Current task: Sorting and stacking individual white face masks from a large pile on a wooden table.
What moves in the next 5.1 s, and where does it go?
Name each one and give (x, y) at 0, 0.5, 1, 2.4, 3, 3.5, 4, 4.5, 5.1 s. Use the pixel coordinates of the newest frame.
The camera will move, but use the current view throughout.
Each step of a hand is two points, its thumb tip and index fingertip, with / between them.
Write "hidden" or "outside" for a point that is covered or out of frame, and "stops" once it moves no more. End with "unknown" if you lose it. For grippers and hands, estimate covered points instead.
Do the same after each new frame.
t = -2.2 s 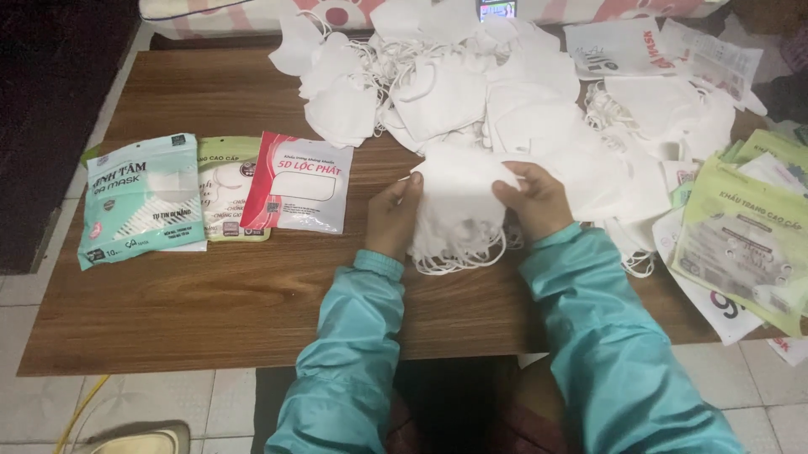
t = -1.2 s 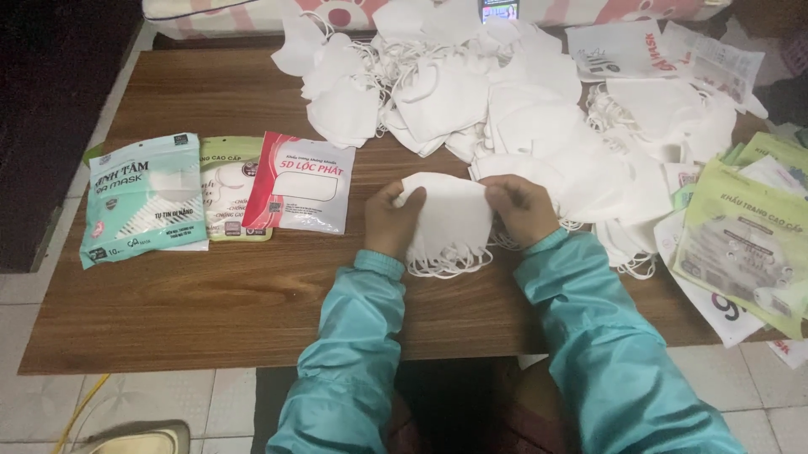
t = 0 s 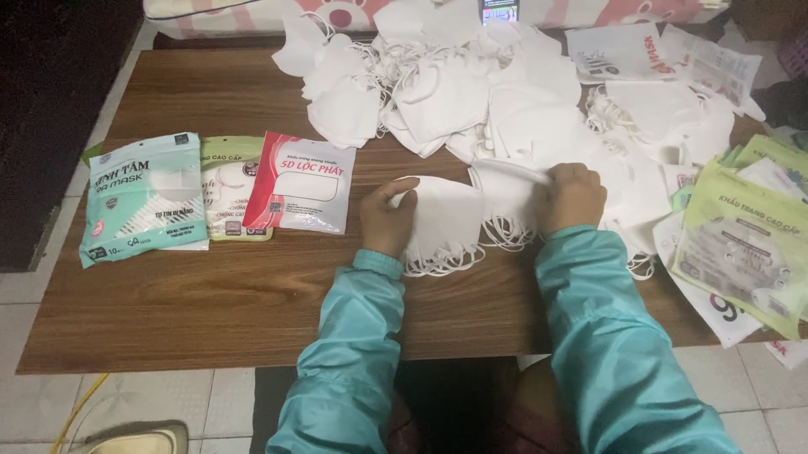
stack of white face masks: (441, 221) (447, 217) (438, 227) (445, 218) (457, 237) (435, 210) stops
white face mask: (510, 189) (454, 202) hidden hidden hidden hidden hidden hidden hidden
left hand: (411, 195)/(417, 181) (422, 182)/(414, 188) (411, 199)/(396, 187) (425, 173)/(422, 172) (457, 192)/(433, 189) (412, 164)/(419, 185) (409, 168)/(416, 185) stops
right hand: (543, 188)/(551, 176) (475, 202)/(485, 191) (444, 224)/(454, 170) (446, 223)/(463, 178) (462, 202)/(474, 162) (485, 188)/(482, 158) (473, 204)/(466, 191) (483, 191)/(465, 196) (458, 213)/(457, 178)

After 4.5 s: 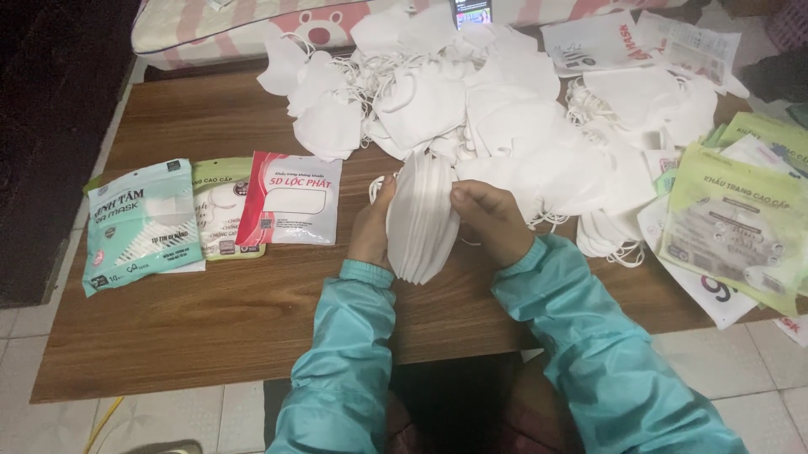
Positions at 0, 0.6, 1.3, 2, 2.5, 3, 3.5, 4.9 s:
right hand: (461, 193)/(445, 199) (440, 216)/(436, 182) (450, 208)/(440, 192) (451, 209)/(455, 154) (454, 199)/(446, 177) (447, 209)/(445, 183) (451, 208)/(443, 183) (441, 203)/(442, 162)

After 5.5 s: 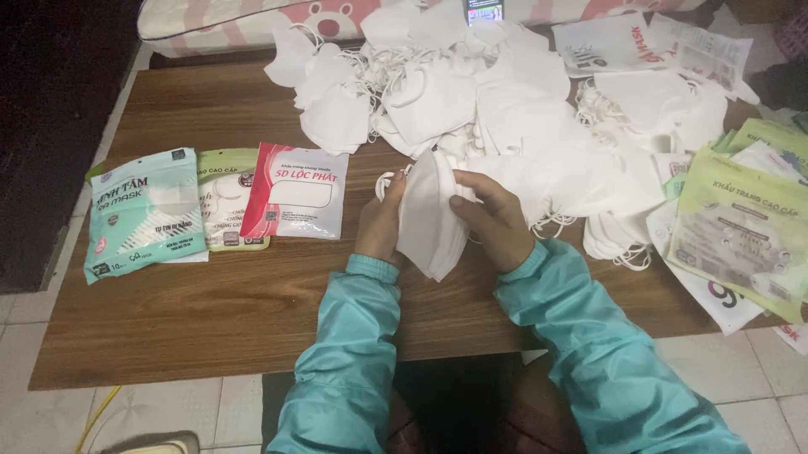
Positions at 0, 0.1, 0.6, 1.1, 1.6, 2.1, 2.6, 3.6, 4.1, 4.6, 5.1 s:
stack of white face masks: (432, 214) (433, 212) (433, 208) (431, 182) (385, 160) (381, 163) (348, 156) (503, 186) (457, 210) (449, 224) (447, 228)
light green mask pouch: (742, 232) (742, 232) (742, 232) (742, 232) (745, 215) (747, 222) (596, 212) (409, 258) (384, 263) (386, 224) (367, 205)
left hand: (400, 174)/(405, 190) (400, 173)/(405, 190) (379, 157)/(375, 171) (423, 194)/(386, 174) (380, 184)/(365, 159) (376, 188)/(363, 164) (350, 172)/(330, 159) (447, 231)/(414, 220) (435, 237)/(416, 225) (402, 205)/(396, 190) (427, 218)/(416, 177)
right hand: (460, 203)/(451, 177) (458, 200)/(454, 163) (457, 201)/(468, 170) (466, 185)/(488, 157) (720, 232)/(716, 206) (687, 266)/(687, 242) (533, 215)/(534, 203) (510, 183)/(527, 172) (460, 219)/(465, 195) (458, 229)/(466, 208) (440, 231)/(443, 218)

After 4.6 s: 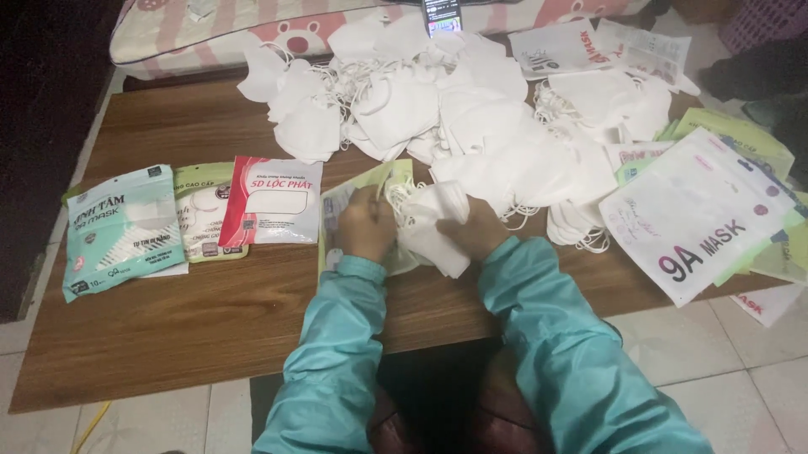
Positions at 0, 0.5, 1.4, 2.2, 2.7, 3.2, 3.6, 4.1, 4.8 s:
stack of white face masks: (431, 222) (427, 225) (460, 187) (426, 213) (430, 238) (442, 227) (439, 217) (421, 174) (415, 237)
light green mask pouch: (366, 221) (346, 202) (382, 202) (376, 203) (350, 200) (364, 177) (361, 170) (421, 170) (425, 231)
left hand: (383, 205)/(376, 191) (407, 216)/(395, 177) (399, 196)/(399, 186) (388, 188)/(391, 187) (414, 207)/(412, 189) (425, 206)/(422, 183) (424, 202)/(426, 177) (482, 216)/(471, 193) (392, 239)/(384, 228)
right hand: (438, 226)/(445, 206) (420, 227)/(424, 216) (456, 186)/(472, 175) (427, 214)/(437, 195) (415, 236)/(415, 218) (421, 208)/(430, 201) (433, 194)/(423, 193) (462, 202)/(451, 204) (448, 203)/(437, 211)

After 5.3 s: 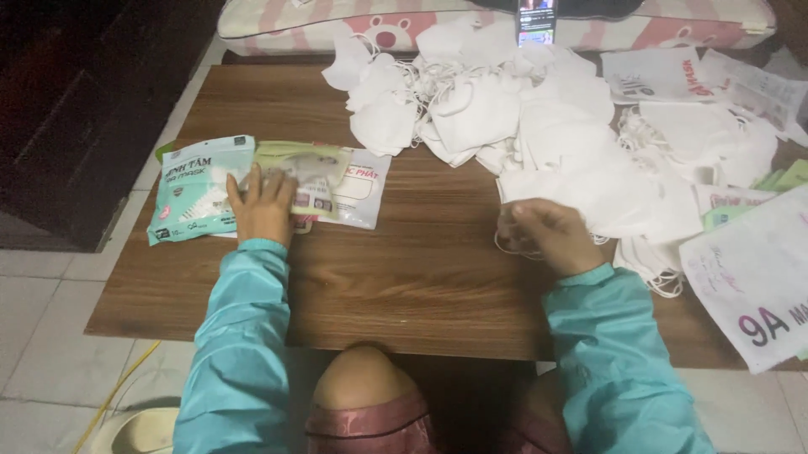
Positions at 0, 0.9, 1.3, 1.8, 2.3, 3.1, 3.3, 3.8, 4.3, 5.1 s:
small stack of white face masks: hidden (538, 206) (515, 220) (469, 226) (460, 220) (468, 233) (470, 233) (461, 223) (464, 227) (476, 228)
white face mask: hidden hidden hidden (532, 205) (533, 202) (494, 228) (487, 230) hidden hidden hidden
white face mask: hidden hidden hidden hidden hidden hidden hidden (527, 207) (521, 218) (492, 225)
left hand: (292, 218)/(292, 182) (465, 223)/(463, 212) (476, 199)/(460, 197) (447, 204)/(448, 205) (433, 198)/(439, 197) (451, 199)/(458, 198) (455, 200)/(459, 199) (434, 195)/(431, 183) (436, 206)/(449, 193) (440, 191)/(448, 192)
right hand: (513, 210)/(507, 209) (575, 196)/(581, 187) (550, 200)/(548, 191) (549, 211)/(572, 181) (571, 190)/(571, 185) (530, 210)/(527, 206) (518, 217)/(515, 213) (555, 214)/(566, 192) (543, 224)/(553, 209) (509, 212)/(511, 194)

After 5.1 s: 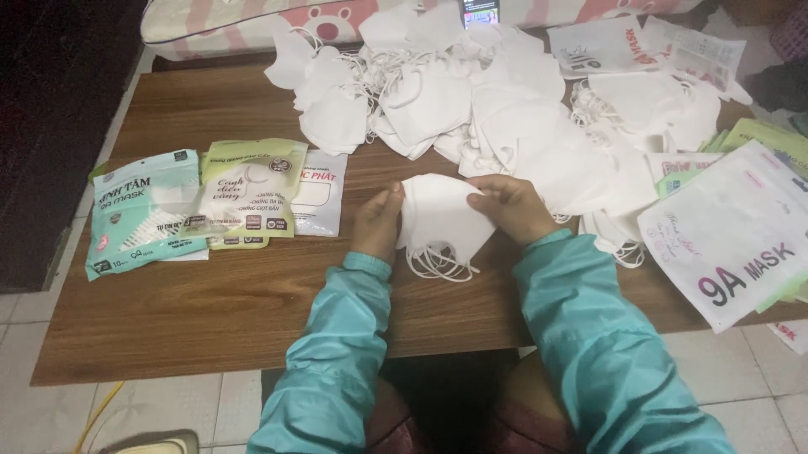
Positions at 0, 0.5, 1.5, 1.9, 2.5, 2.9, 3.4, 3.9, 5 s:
small stack of white face masks: (436, 221) (438, 220) (431, 225) (435, 228) (425, 226) (416, 211) (389, 193) (359, 177) (331, 164)
white face mask: hidden hidden (536, 183) (529, 180) (431, 219) hidden hidden hidden hidden
white face mask: hidden hidden hidden hidden (520, 130) (515, 123) (505, 121) (479, 203) (465, 202)
left hand: (394, 187)/(404, 187) (393, 189)/(402, 186) (403, 198)/(388, 166) (402, 210)/(418, 201) (400, 197)/(402, 199) (377, 189)/(382, 190) (345, 180)/(347, 179) (314, 174)/(316, 175) (279, 164)/(282, 164)
right hand: (466, 201)/(466, 182) (483, 205)/(480, 186) (547, 178)/(573, 149) (561, 167)/(567, 161) (446, 206)/(446, 198) (477, 166)/(510, 121) (497, 169)/(493, 121) (464, 167)/(471, 146) (448, 119)/(474, 135)

